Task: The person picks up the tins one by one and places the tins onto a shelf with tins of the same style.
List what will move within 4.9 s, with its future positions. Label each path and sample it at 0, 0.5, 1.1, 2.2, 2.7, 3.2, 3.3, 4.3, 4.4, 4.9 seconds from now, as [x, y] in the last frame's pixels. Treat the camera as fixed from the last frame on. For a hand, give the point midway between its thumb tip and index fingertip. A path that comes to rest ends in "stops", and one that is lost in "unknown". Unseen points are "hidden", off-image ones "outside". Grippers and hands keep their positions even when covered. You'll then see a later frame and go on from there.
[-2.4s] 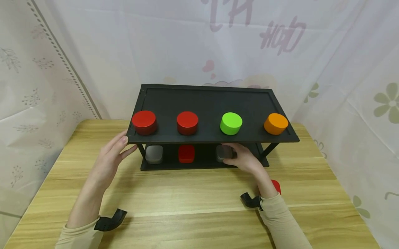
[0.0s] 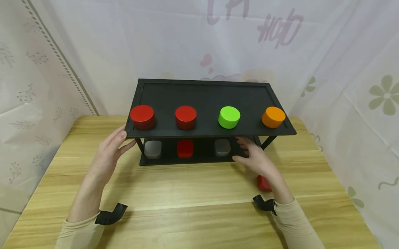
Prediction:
right hand: [230, 147] [237, 151] [247, 160] [257, 176] [260, 180] [261, 183] [261, 183] [260, 182] [260, 181] [262, 176]

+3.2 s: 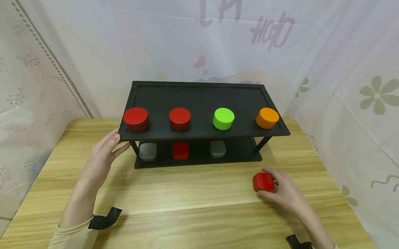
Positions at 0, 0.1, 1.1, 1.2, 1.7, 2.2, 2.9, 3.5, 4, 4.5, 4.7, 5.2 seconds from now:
red square tin: [263, 183] [263, 183] [263, 182] [263, 182] [264, 177] [262, 169] [258, 159] [254, 155] [251, 151] [250, 150] stops
right hand: [256, 183] [256, 184] [256, 182] [256, 182] [257, 177] [255, 168] [251, 158] [247, 153] [245, 149] [243, 148] stops

